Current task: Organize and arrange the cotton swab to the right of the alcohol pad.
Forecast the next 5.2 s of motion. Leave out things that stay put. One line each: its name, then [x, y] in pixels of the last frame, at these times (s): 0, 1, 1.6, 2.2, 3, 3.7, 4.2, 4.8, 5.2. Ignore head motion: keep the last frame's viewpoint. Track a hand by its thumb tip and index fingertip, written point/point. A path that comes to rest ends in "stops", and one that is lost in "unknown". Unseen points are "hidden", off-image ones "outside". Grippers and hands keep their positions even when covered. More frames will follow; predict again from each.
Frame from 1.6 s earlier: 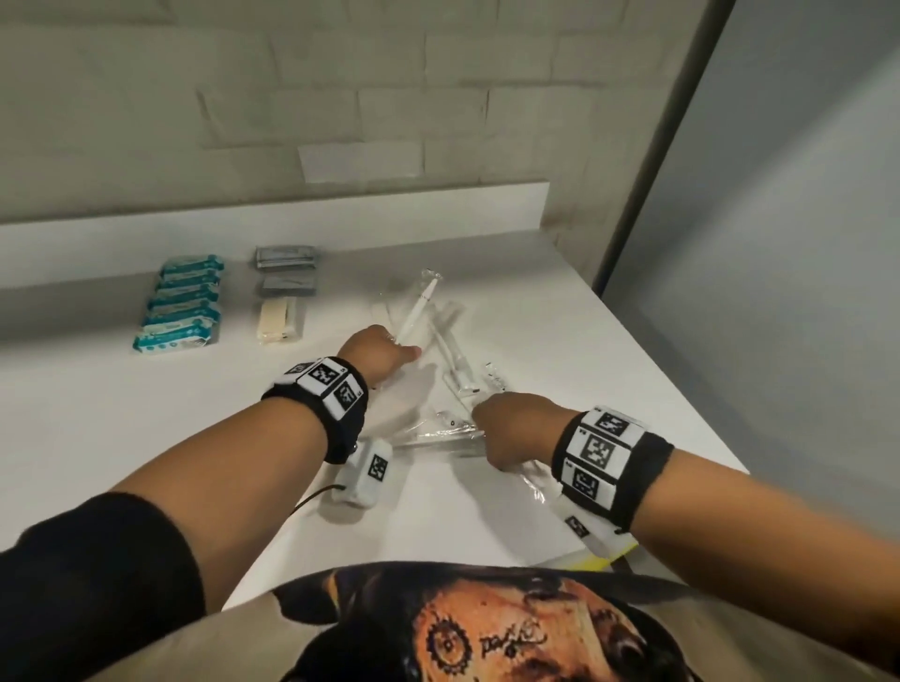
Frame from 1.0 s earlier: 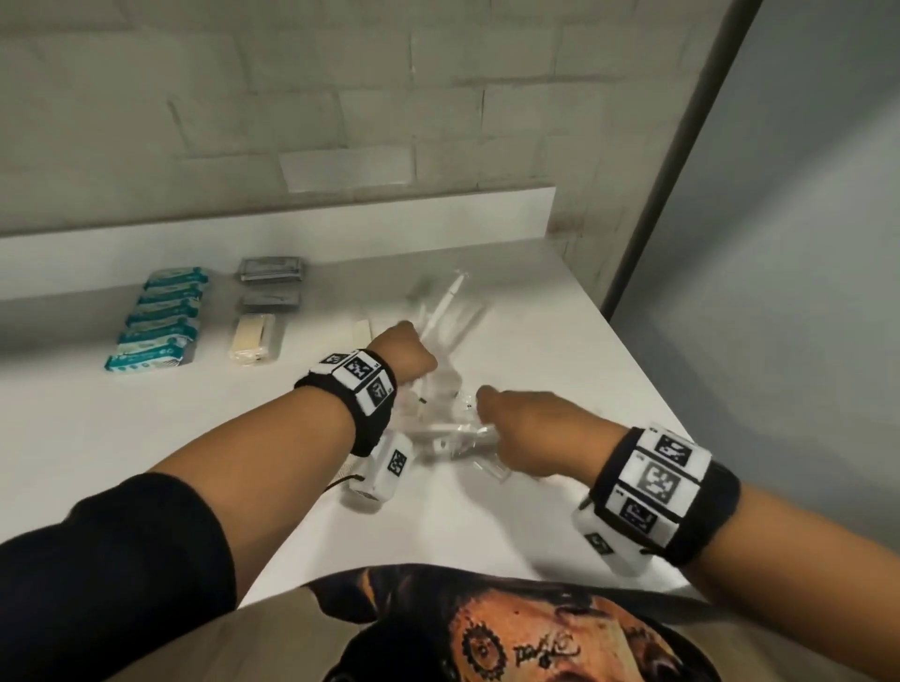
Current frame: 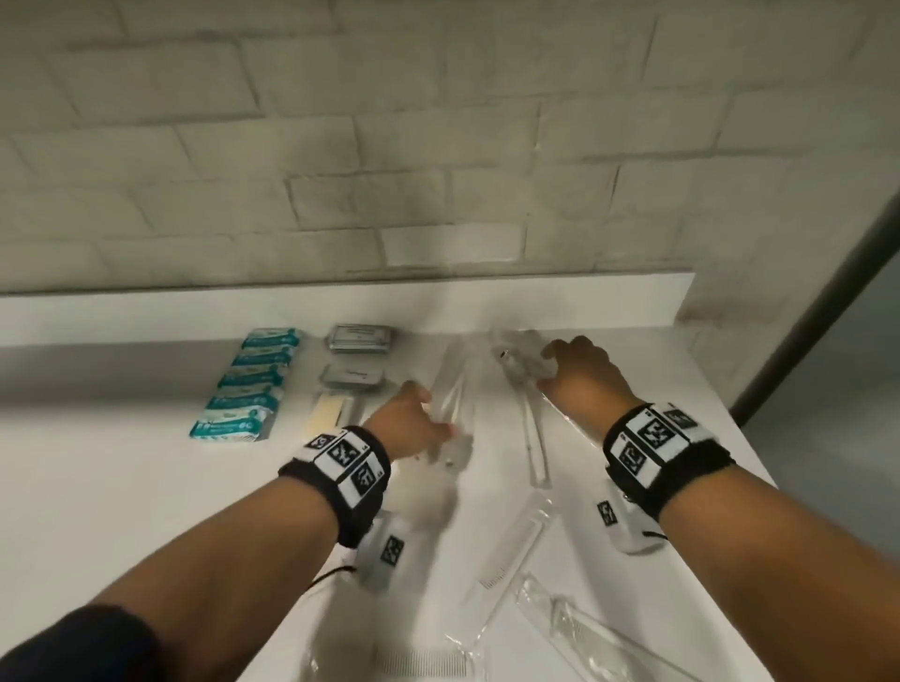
wrapped white swab stick: [454, 398] [465, 421] [444, 443] [440, 381] [432, 366] stops
wrapped white swab stick: [530, 422] [530, 422] [530, 422] [467, 382] [453, 362] stops
wrapped white swab stick: hidden hidden [525, 386] [525, 386] [523, 411] [468, 364] stops
wrapped white swab stick: hidden hidden [546, 375] [546, 375] [546, 375] [546, 375] [573, 402] [498, 377] [492, 379]
wrapped white swab stick: hidden hidden [558, 357] [558, 357] [558, 357] [558, 357] [558, 357] [558, 357] [537, 340]
left hand: [458, 424]/[430, 397] [471, 480]/[499, 449] [430, 444]/[434, 389] [434, 446]/[431, 407] [481, 438]/[468, 378] [478, 439]/[468, 374] [491, 442]/[487, 384] [493, 444]/[496, 370] [492, 444]/[494, 376]
right hand: [539, 378]/[545, 353] [494, 363]/[502, 352] [522, 423]/[508, 405] [463, 433]/[467, 425] [526, 429]/[533, 410] [468, 383]/[469, 388] [576, 412]/[599, 405] [492, 392]/[505, 392] [549, 361]/[539, 347]

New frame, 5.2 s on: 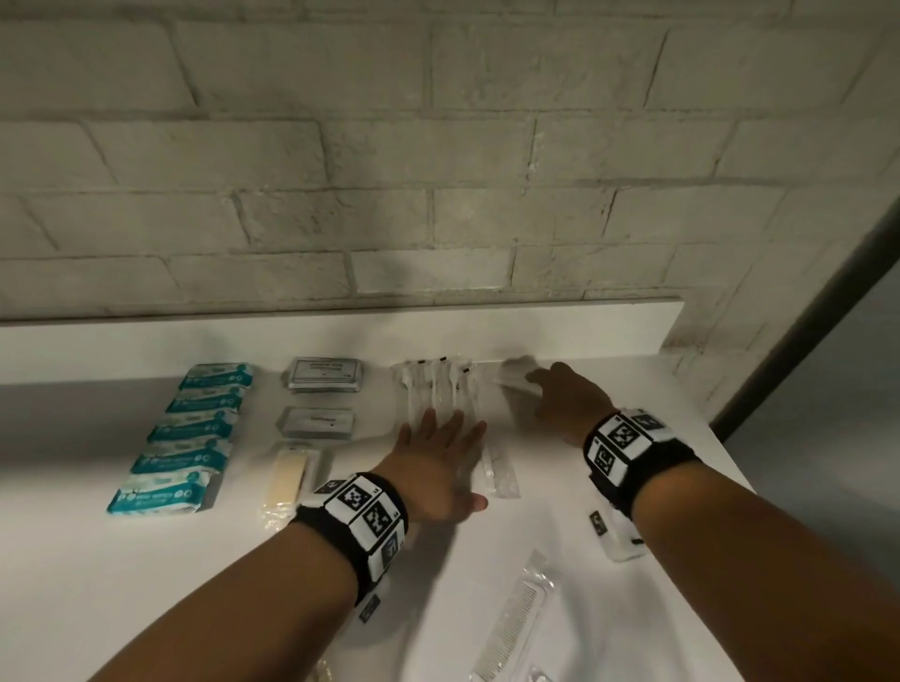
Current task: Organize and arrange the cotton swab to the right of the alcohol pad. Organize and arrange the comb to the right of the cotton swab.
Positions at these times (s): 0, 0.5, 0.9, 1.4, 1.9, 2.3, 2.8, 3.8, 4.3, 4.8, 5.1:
wrapped white swab stick: [481, 425] [483, 426] [468, 397] [468, 408] stops
wrapped white swab stick: [527, 377] [565, 397] [565, 397] [511, 407] [486, 412] [485, 414] [491, 410] stops
white comb in clear wrapper: [512, 622] [512, 622] [512, 622] [512, 622] [512, 622] [512, 622] [512, 596] [312, 616] [308, 634] [370, 638] [555, 583]
white comb in clear wrapper: hidden hidden hidden hidden hidden hidden hidden hidden hidden [341, 633] [509, 562]
left hand: [485, 502]/[483, 419] [486, 501]/[483, 423] [485, 503]/[483, 419] [487, 499]/[484, 422] [490, 495]/[486, 424] [493, 492]/[485, 421] [543, 627]/[518, 549] outside/[259, 649] outside [374, 647]/[376, 644] [569, 602]/[571, 583]
right hand: [541, 400]/[528, 383] [492, 454]/[480, 432] [506, 448]/[470, 391] [514, 452]/[505, 412] [497, 434]/[488, 394] [493, 420]/[486, 379] outside/[613, 635] outside outside outside outside/[629, 631]

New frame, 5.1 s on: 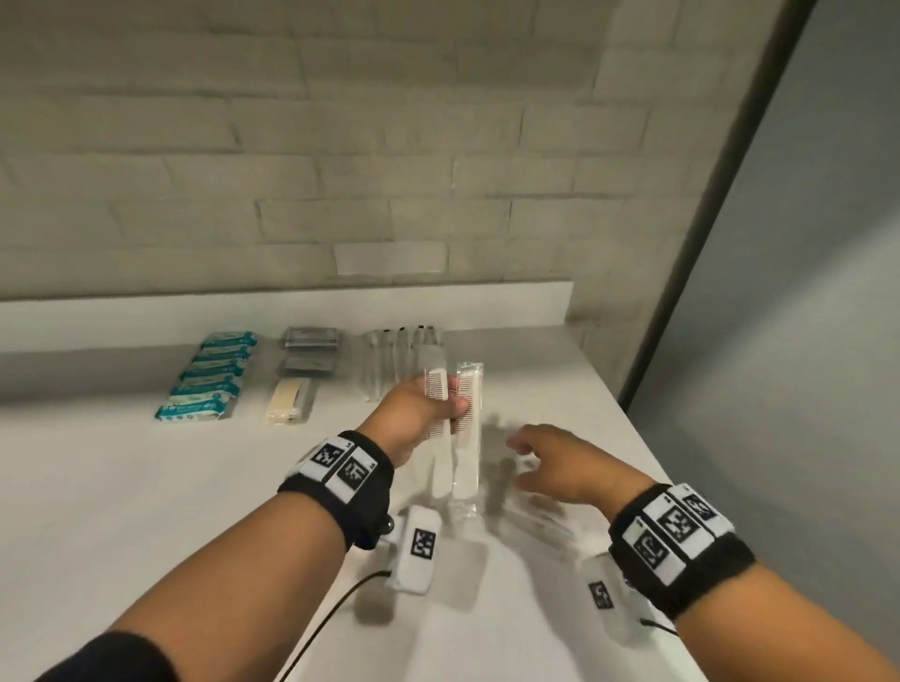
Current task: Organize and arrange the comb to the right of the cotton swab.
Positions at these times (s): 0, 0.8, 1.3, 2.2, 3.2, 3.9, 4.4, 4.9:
white comb in clear wrapper: [467, 429] [541, 409] [521, 387] [502, 367] [502, 367] [509, 369] [511, 356] [517, 336]
white comb in clear wrapper: [439, 422] [526, 429] [494, 378] [471, 356] [484, 349] stops
white comb in clear wrapper: hidden [529, 500] [529, 500] [529, 500] [538, 391] [529, 367] [521, 363] [530, 346]
white comb in clear wrapper: hidden [536, 517] [536, 517] [536, 517] [536, 517] [536, 517] [536, 517] [496, 501]
left hand: [463, 409]/[462, 392] [495, 372]/[469, 347] [520, 420]/[488, 392] [503, 405]/[476, 368] [515, 391]/[507, 368] [507, 393]/[502, 378] [510, 393]/[499, 393] [511, 393]/[496, 378]
right hand: [514, 480]/[507, 444] [556, 399]/[563, 371] [531, 410]/[518, 365] [501, 430]/[510, 427] [539, 374]/[554, 365] [550, 384]/[532, 366] [529, 390]/[525, 365] [512, 530]/[497, 474]

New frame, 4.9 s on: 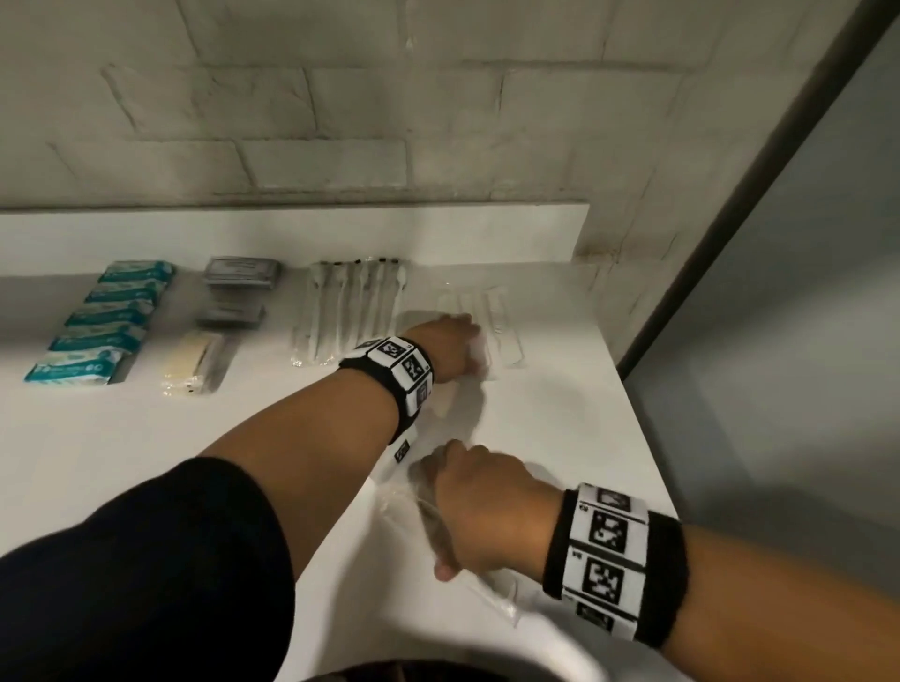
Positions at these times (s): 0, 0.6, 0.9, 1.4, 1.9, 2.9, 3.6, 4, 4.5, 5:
white comb in clear wrapper: [439, 509] [542, 417] [534, 366] [533, 321] [529, 321] [540, 318] [540, 318] [540, 318] [540, 318] [539, 305]
white comb in clear wrapper: [471, 574] [471, 574] [471, 574] [471, 574] [471, 574] [505, 423] [580, 326] [578, 326] [576, 326] [570, 303]
left hand: [479, 363]/[466, 338] [483, 361]/[478, 326] [507, 354]/[504, 310] [515, 365]/[508, 334] [518, 366]/[509, 328] [508, 354]/[507, 327] [511, 336]/[511, 319] [550, 356]/[538, 325] [530, 334]/[520, 307] [516, 345]/[514, 319]
right hand: [442, 570]/[438, 485] [545, 384]/[529, 386] [533, 388]/[546, 353] [539, 350]/[541, 298] [539, 349]/[528, 301] [512, 418]/[488, 416] [586, 333]/[575, 306] [579, 338]/[570, 311] [579, 331]/[561, 293] [559, 349]/[532, 325]

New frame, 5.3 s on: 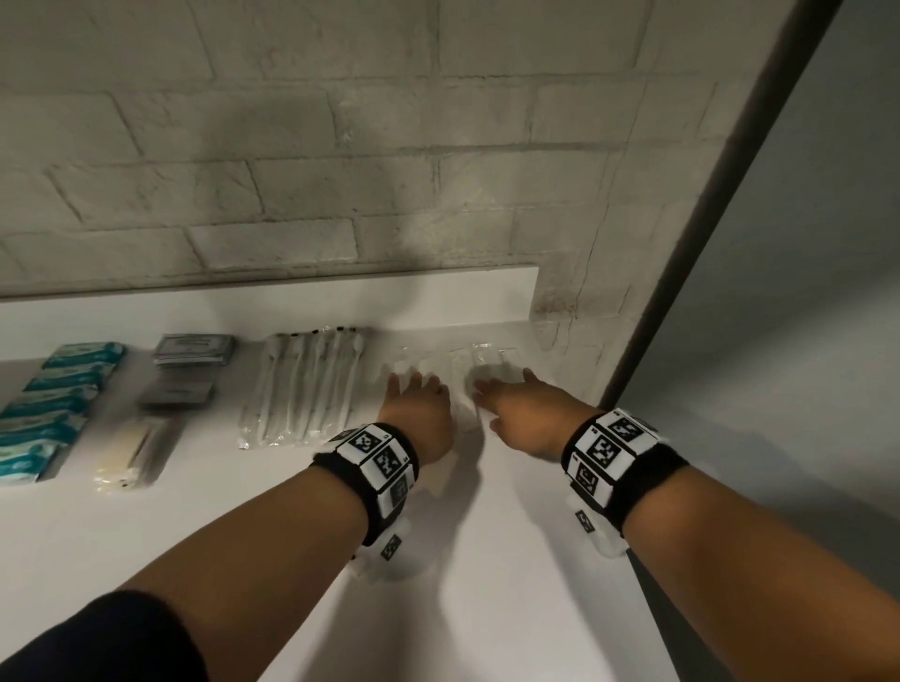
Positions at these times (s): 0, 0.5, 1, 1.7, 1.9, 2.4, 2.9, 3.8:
left hand: [438, 416]/[440, 383] [404, 426]/[413, 384] [395, 427]/[404, 380] [428, 424]/[435, 391] [452, 425]/[462, 383] [476, 427]/[486, 387] [490, 433]/[497, 399] [398, 425]/[395, 394]
right hand: [498, 417]/[473, 389] [457, 426]/[441, 401] [438, 434]/[425, 406] [487, 423]/[458, 384] [508, 413]/[488, 384] [524, 409]/[504, 376] [542, 411]/[524, 367] [537, 396]/[517, 374]

